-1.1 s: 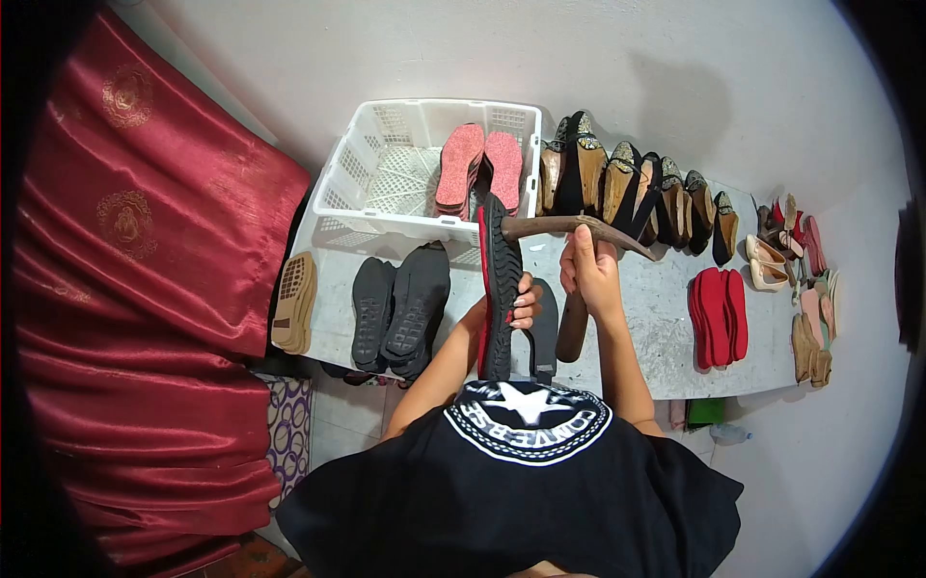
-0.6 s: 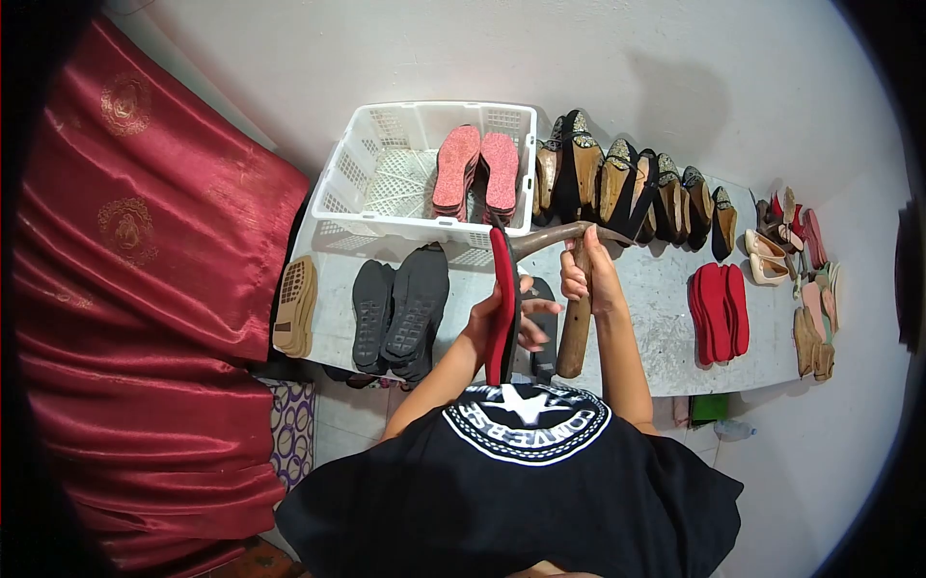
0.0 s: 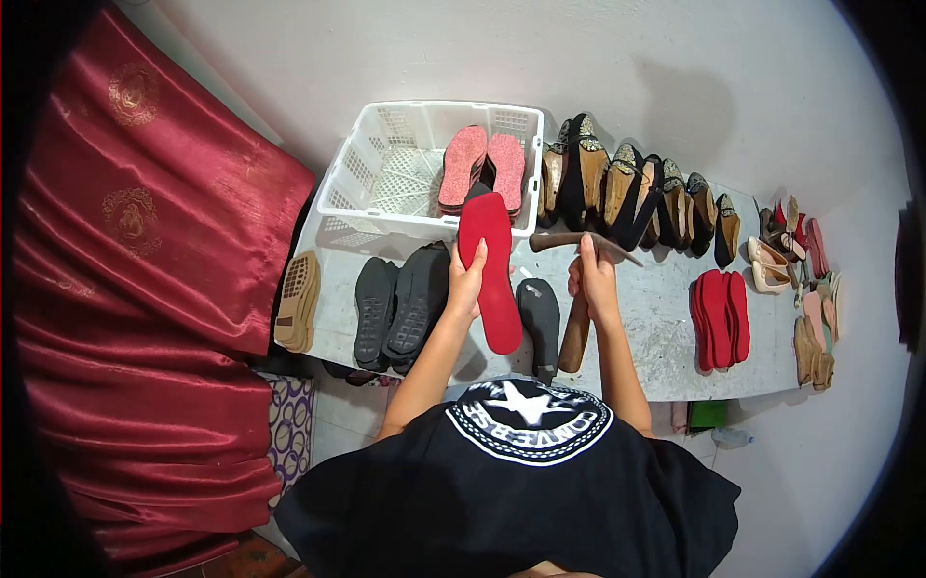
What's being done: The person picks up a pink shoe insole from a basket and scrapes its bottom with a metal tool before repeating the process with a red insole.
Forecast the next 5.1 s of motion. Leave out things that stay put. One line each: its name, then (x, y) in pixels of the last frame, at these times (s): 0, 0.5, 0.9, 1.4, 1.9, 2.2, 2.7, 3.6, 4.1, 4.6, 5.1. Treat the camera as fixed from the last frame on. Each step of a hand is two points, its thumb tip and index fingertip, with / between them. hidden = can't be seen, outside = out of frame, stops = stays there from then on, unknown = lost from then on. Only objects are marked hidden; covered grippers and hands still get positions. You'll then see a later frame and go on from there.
black shoe sole with red insole: (491, 269) (508, 263) (506, 267) (505, 261) (489, 245) (485, 250) (479, 257) (472, 247) (443, 221) (388, 167) (389, 159)
hammer with wooden handle: (583, 282) (559, 269) (566, 264) (555, 292) (562, 331) (581, 327) (563, 333) stops
left hand: (483, 242)/(482, 234) (499, 236)/(499, 221) (493, 237)/(502, 225) (476, 227)/(491, 220) (459, 216)/(478, 210) (458, 223)/(475, 217) (451, 228)/(470, 225) (446, 227)/(463, 220) (453, 241)/(425, 201) (384, 166)/(372, 145) (390, 153)/(388, 139)
right hand: (588, 235)/(578, 255) (540, 253)/(548, 242) (545, 247)/(555, 235) (532, 285)/(542, 274) (537, 325)/(545, 314) (562, 308)/(562, 314) (547, 337)/(544, 321) (482, 320)/(508, 268) (462, 295)/(482, 248) (410, 208)/(414, 192) (385, 187)/(386, 186)

